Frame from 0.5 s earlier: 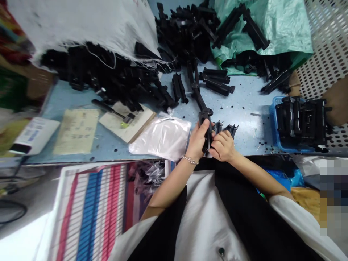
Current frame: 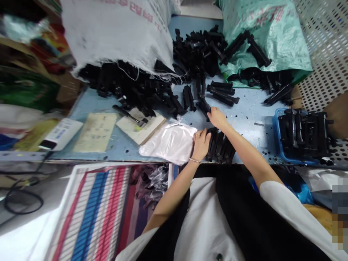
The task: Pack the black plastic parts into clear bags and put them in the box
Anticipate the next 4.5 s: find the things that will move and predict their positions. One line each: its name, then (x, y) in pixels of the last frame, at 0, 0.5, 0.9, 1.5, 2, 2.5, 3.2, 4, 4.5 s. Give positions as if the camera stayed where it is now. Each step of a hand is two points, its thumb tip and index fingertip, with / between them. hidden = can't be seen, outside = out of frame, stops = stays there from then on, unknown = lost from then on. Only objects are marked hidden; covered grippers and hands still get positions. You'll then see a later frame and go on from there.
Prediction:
pair of black plastic parts: (231, 149) (231, 149) (231, 149) (231, 149) (231, 149) (231, 149) (246, 142) (225, 155) (225, 155)
pair of black plastic parts: (213, 144) (218, 142) (224, 141) stops
pair of black plastic parts: (205, 109) (214, 141) (207, 135) (209, 141) hidden hidden (215, 138) stops
pair of black plastic parts: (223, 97) (223, 97) (223, 97) (224, 97) (215, 125) (216, 140) (206, 142) (202, 139) (188, 134)
left hand: (211, 132)/(208, 129) (218, 134)/(219, 133) (206, 126)/(211, 132) (210, 135)/(208, 132) (216, 131)/(213, 123) (216, 133)/(218, 134) (203, 131)/(205, 135) (184, 144)/(184, 146) (168, 147)/(176, 146)
right hand: (207, 114)/(208, 113) (214, 129)/(218, 125) (210, 154)/(213, 148) (229, 100)/(228, 96) (226, 137)/(222, 130) (219, 129)/(223, 132) (244, 136)/(246, 127) (206, 152)/(206, 148) (195, 143)/(193, 143)

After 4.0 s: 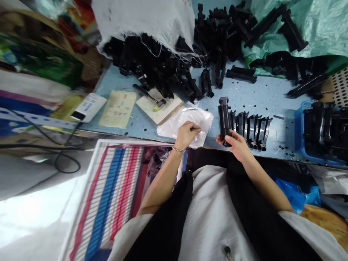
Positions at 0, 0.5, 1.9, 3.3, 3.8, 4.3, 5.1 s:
pair of black plastic parts: (243, 127) (243, 127) (243, 127) (243, 127) (243, 127) (242, 130) (220, 112)
pair of black plastic parts: (233, 123) (233, 123) (223, 122) (195, 134) (203, 128) (167, 173) hidden
pair of black plastic parts: (225, 121) (208, 115) hidden hidden hidden hidden hidden
clear plastic bag: hidden hidden hidden (188, 127) (194, 121) (165, 162) hidden
left hand: (200, 129)/(199, 131) (185, 129)/(192, 129) unknown
right hand: (224, 136)/(223, 134) (213, 127)/(210, 128) (232, 116)/(226, 113) (200, 138)/(202, 142) (206, 135)/(202, 141) (233, 127)/(223, 123) (220, 125)/(218, 124)

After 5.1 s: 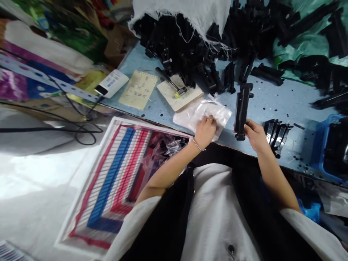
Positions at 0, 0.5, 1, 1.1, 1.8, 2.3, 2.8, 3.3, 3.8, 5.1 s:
pair of black plastic parts: (272, 135) (272, 135) (272, 135) (272, 135) (272, 135) (272, 135) (272, 138) (260, 112) (249, 112) (238, 134)
pair of black plastic parts: (243, 111) (246, 114) (233, 108) (238, 109) (224, 126) (233, 126) (184, 163) hidden hidden hidden
clear plastic bag: (207, 116) (210, 119) (209, 121) (210, 121) (214, 118) (222, 117) (177, 157) hidden hidden hidden
clear plastic bag: hidden hidden hidden hidden hidden hidden hidden (206, 119) (211, 122) (216, 119)
left hand: (216, 126)/(215, 124) (215, 122)/(214, 124) (209, 118)/(202, 119) (203, 116)/(199, 116) (214, 141)/(228, 127) (209, 143)/(225, 126) (179, 165)/(185, 162) (207, 137)/(207, 137) (213, 120)/(212, 120) (214, 142)/(224, 131)
right hand: (241, 125)/(238, 123) (241, 127)/(237, 127) (227, 121)/(224, 124) (232, 122)/(229, 124) (222, 134)/(221, 138) (226, 136)/(222, 139) (267, 131)/(257, 125) (258, 122)/(254, 117) (241, 123)/(237, 126) (227, 137)/(222, 141)

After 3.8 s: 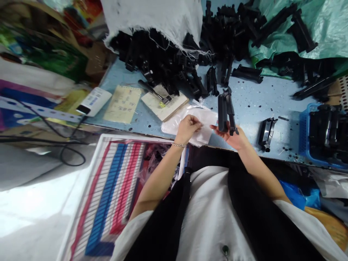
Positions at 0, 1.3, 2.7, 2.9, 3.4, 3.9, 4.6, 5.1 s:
pair of black plastic parts: (267, 135) (267, 135) (247, 122) (241, 124) (216, 111) (213, 115) (207, 134) (175, 149)
pair of black plastic parts: (226, 112) (220, 134) hidden hidden hidden hidden hidden hidden
clear plastic bag: hidden hidden (194, 122) (197, 125) (197, 127) (197, 126) (200, 124) (175, 143)
left hand: (200, 124)/(199, 124) (201, 145)/(208, 133) (206, 130)/(207, 130) (205, 126)/(202, 127) (198, 124)/(195, 121) (190, 124)/(196, 123) (190, 133)/(199, 118) (183, 167)/(189, 154)
right hand: (225, 122)/(222, 126) (215, 138)/(210, 143) (251, 125)/(250, 122) (241, 124)/(239, 125) (217, 115)/(215, 117) (213, 121)/(213, 118) (210, 140)/(212, 141) (205, 139)/(199, 134)

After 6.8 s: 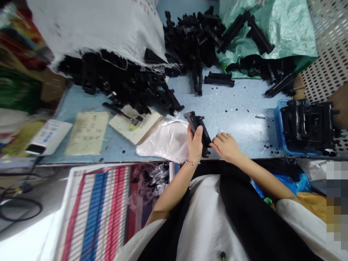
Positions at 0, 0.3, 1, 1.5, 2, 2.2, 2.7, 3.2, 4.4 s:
pair of black plastic parts: (199, 133) (224, 140) (238, 139) stops
pair of black plastic parts: (219, 79) (218, 76) (216, 127) (203, 121) (215, 129) stops
pair of black plastic parts: (198, 80) (198, 80) (198, 80) (198, 80) (198, 79) (196, 114) (199, 128) (203, 132) (216, 131)
pair of black plastic parts: (170, 100) (170, 100) (170, 100) (170, 100) (170, 100) (170, 100) (170, 100) (170, 100) (197, 132)
left hand: (195, 125)/(200, 126) (222, 134)/(221, 125) (213, 120)/(216, 118) (202, 117)/(202, 115) (207, 122)/(205, 116) (186, 105)/(194, 104) (195, 115)/(202, 120) (204, 124)/(202, 122) (191, 117)/(197, 120)
right hand: (211, 141)/(213, 142) (222, 82)/(223, 72) (213, 117)/(216, 114) (211, 137)/(212, 137) (199, 87)/(200, 84) (202, 110)/(200, 109) (196, 115)/(201, 115) (184, 106)/(187, 108) (203, 149)/(209, 147)

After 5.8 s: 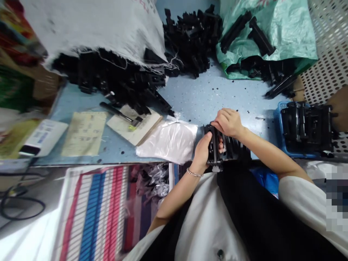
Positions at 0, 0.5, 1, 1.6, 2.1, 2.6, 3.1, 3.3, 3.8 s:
pair of black plastic parts: (214, 146) (193, 141) (202, 148) (211, 135) (192, 124) (187, 127) (181, 145) (189, 142) (156, 176)
clear plastic bag: hidden hidden hidden (173, 139) (176, 142) (174, 145) (172, 142) (178, 135) (162, 162)
left hand: (210, 131)/(218, 137) (192, 133)/(201, 137) (198, 133)/(210, 135) (189, 145)/(189, 144) (178, 142)/(177, 142) (166, 144)/(173, 135) (176, 160)/(185, 146) (173, 163)/(176, 150) (160, 187)/(165, 172)
right hand: (211, 124)/(215, 122) (225, 152)/(226, 149) (234, 139)/(229, 128) (215, 156)/(215, 145) (197, 140)/(195, 140) (194, 141)/(193, 142) (193, 147)/(188, 156) (197, 144)/(188, 156) (185, 175)/(181, 159)

